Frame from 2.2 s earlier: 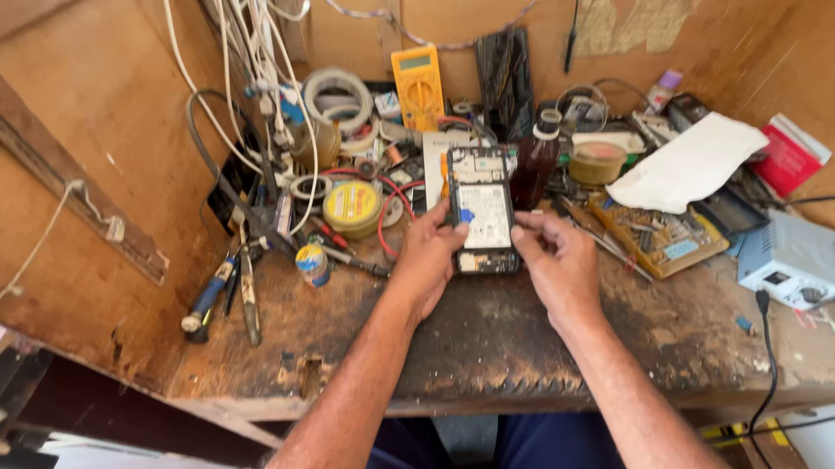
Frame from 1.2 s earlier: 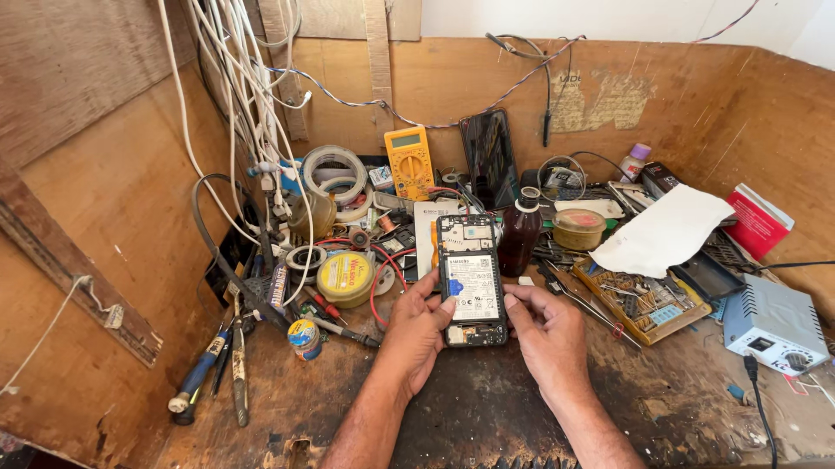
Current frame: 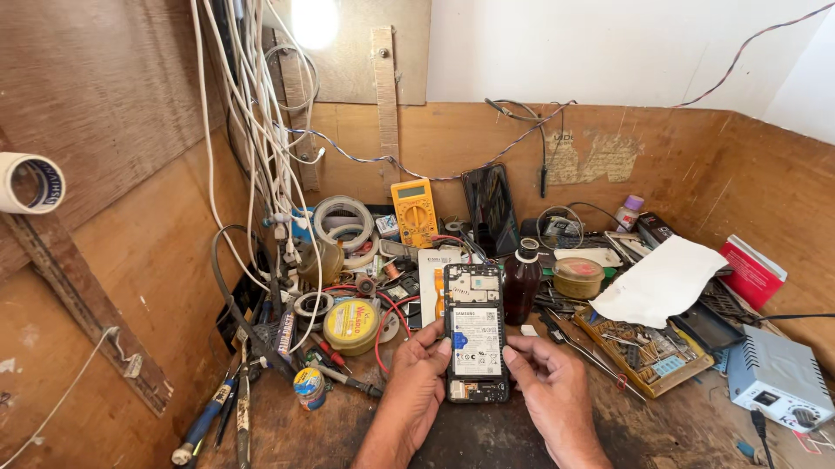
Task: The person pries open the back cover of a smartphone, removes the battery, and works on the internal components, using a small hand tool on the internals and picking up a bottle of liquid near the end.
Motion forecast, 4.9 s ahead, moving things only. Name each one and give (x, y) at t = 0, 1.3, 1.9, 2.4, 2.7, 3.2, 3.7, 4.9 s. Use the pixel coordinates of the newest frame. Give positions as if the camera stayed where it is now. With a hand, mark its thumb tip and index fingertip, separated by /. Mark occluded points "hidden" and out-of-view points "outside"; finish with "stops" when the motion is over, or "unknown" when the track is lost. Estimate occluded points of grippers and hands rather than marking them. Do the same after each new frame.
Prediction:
black smartphone with exposed battery: (476, 334) (475, 340) (475, 338) (475, 338) (474, 338) (473, 337) (467, 341) (458, 330)
left hand: (451, 344)/(461, 319) (451, 342)/(460, 327) (446, 337)/(454, 330) (444, 333)/(456, 328) (441, 331)/(453, 326) (439, 327)/(458, 324) (442, 331)/(449, 327) (439, 334)/(439, 326)
right hand: (507, 354)/(504, 343) (506, 353)/(498, 341) (515, 342)/(496, 337) (513, 341)/(495, 337) (512, 342)/(497, 339) (510, 342)/(496, 339) (511, 340)/(508, 330) (460, 346)/(469, 344)

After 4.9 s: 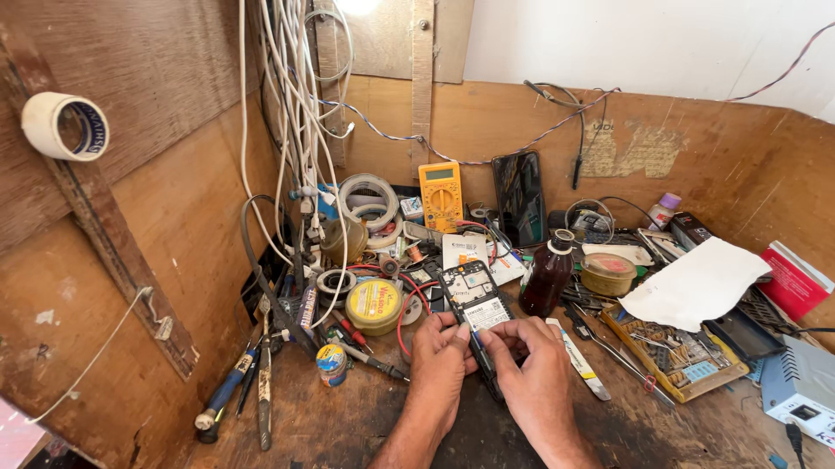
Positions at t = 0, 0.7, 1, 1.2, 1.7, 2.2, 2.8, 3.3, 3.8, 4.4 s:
black smartphone with exposed battery: (484, 322) (486, 316) (484, 309) (480, 311) (475, 294) (490, 380) (478, 331) (472, 325) (481, 332) (485, 329)
left hand: (464, 324)/(464, 316) (467, 323)/(468, 317) (466, 319)/(465, 311) (462, 315)/(462, 309) (450, 304)/(448, 296) (430, 279)/(487, 320) (438, 273)/(462, 274) (427, 247)/(471, 256) (425, 243)/(485, 250) (433, 235)/(491, 247)
right hand: (486, 338)/(496, 337) (490, 338)/(495, 340) (486, 335)/(491, 336) (512, 323)/(515, 323) (520, 323)/(525, 316) (542, 323)/(539, 318) (495, 289)/(497, 285) (495, 297)/(495, 299) (527, 296)/(518, 300) (499, 294)/(501, 300)

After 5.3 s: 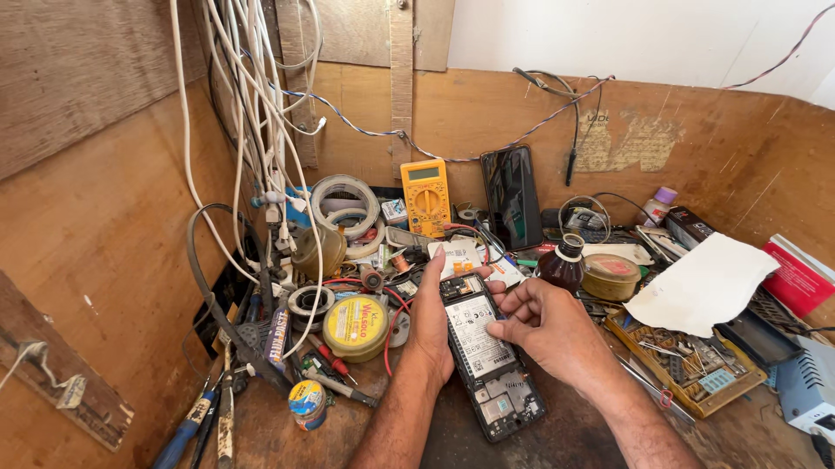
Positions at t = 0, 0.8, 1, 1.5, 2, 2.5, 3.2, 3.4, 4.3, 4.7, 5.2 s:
black smartphone with exposed battery: (487, 356) (489, 357) (488, 361) (487, 365) (487, 368) (488, 370) (491, 380) (492, 380) (496, 379) (497, 378) (490, 369)
left hand: (435, 251)/(487, 270) (451, 257)/(493, 269) (456, 262)/(495, 274) (464, 272)/(489, 281) (462, 278)/(491, 282) (465, 275)/(491, 284) (468, 294)/(488, 293) (474, 289)/(486, 289) (473, 291)/(489, 291) (473, 292)/(489, 291) (460, 264)/(490, 279)
right hand: (493, 327)/(505, 314) (501, 328)/(504, 316) (501, 334)/(509, 333) (484, 330)/(507, 348) (493, 325)/(505, 339) (493, 331)/(509, 359) (489, 335)/(498, 354) (489, 333)/(497, 348) (497, 327)/(502, 353) (498, 329)/(502, 352) (495, 323)/(491, 342)

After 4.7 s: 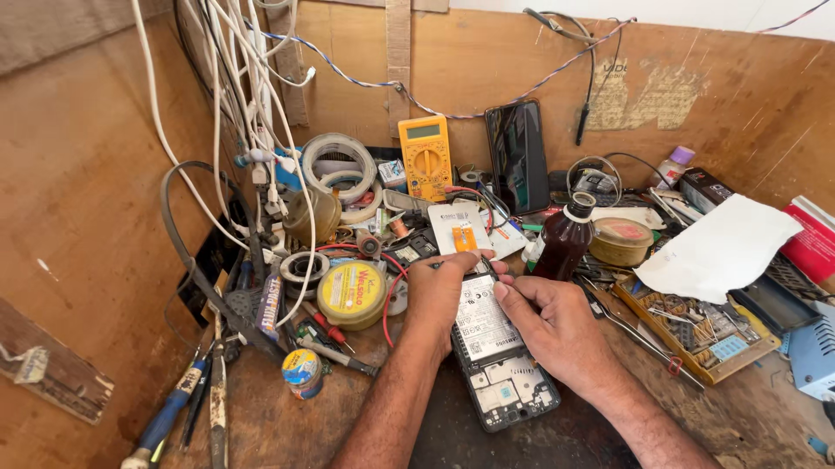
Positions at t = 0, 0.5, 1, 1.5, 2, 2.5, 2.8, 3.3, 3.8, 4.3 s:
black smartphone with exposed battery: (498, 343) (491, 334) (492, 335) (491, 330) (463, 293) (452, 297) (453, 294) (448, 293) (453, 295) (459, 294)
left hand: (474, 256)/(491, 255) (460, 227)/(492, 243) (450, 214)/(502, 244) (451, 207)/(509, 231) (473, 197)/(502, 200) (444, 202)/(479, 215) (450, 200)/(484, 213) (423, 190)/(462, 201) (424, 192)/(462, 205) (413, 187)/(476, 194)
right hand: (500, 293)/(503, 317) (497, 288)/(492, 307) (488, 309)/(511, 317) (496, 293)/(516, 306) (482, 273)/(486, 283) (467, 288)/(480, 272) (479, 267)/(484, 269) (467, 259)/(464, 258) (451, 275)/(478, 258) (472, 263)/(486, 266)

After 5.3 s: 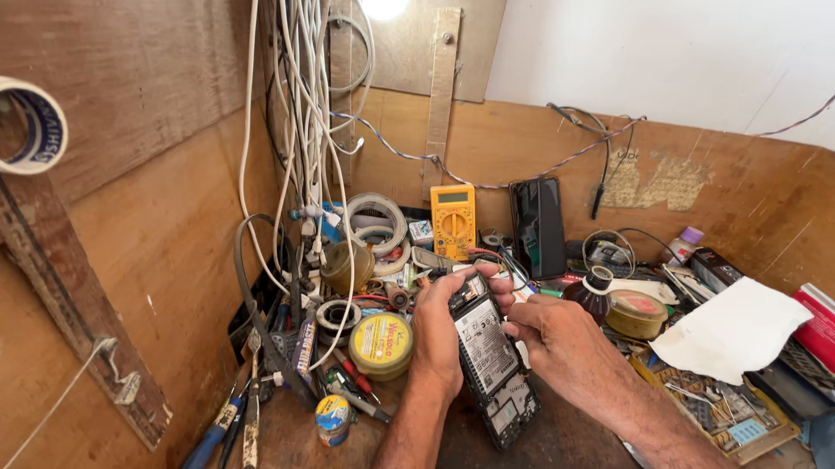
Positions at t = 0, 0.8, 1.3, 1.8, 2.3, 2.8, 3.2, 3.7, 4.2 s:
black smartphone with exposed battery: (488, 361) (487, 367) (488, 362) (496, 378) (502, 393) (508, 403) (511, 408) (510, 408) (506, 394)
left hand: (456, 276)/(490, 270) (439, 259)/(488, 275) (463, 276)/(490, 275) (467, 286)/(484, 295) (477, 307)/(495, 310) (483, 313)/(501, 316) (486, 315)/(505, 316) (485, 315)/(505, 317) (482, 298)/(506, 302)
right hand: (509, 331)/(511, 322) (486, 357)/(498, 333) (497, 339)/(522, 347) (496, 349)/(519, 356) (502, 359)/(529, 369) (508, 366)/(530, 388) (508, 369)/(531, 387) (512, 368)/(533, 387) (513, 357)/(519, 371)

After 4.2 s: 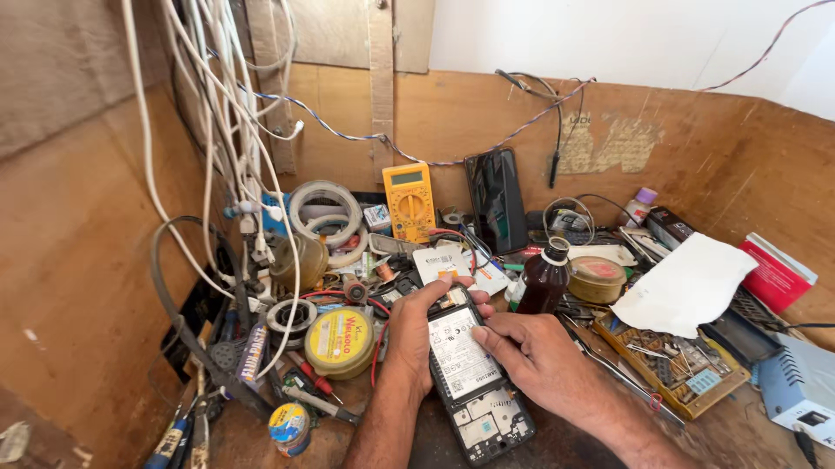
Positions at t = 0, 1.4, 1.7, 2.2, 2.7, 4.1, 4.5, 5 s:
right hand: (479, 334)/(486, 347) (480, 347)/(491, 355) (480, 349)/(485, 349) (481, 348)/(488, 354) (486, 340)/(500, 361) (497, 309)/(498, 300) (489, 310)/(492, 296) (489, 314)/(489, 303)

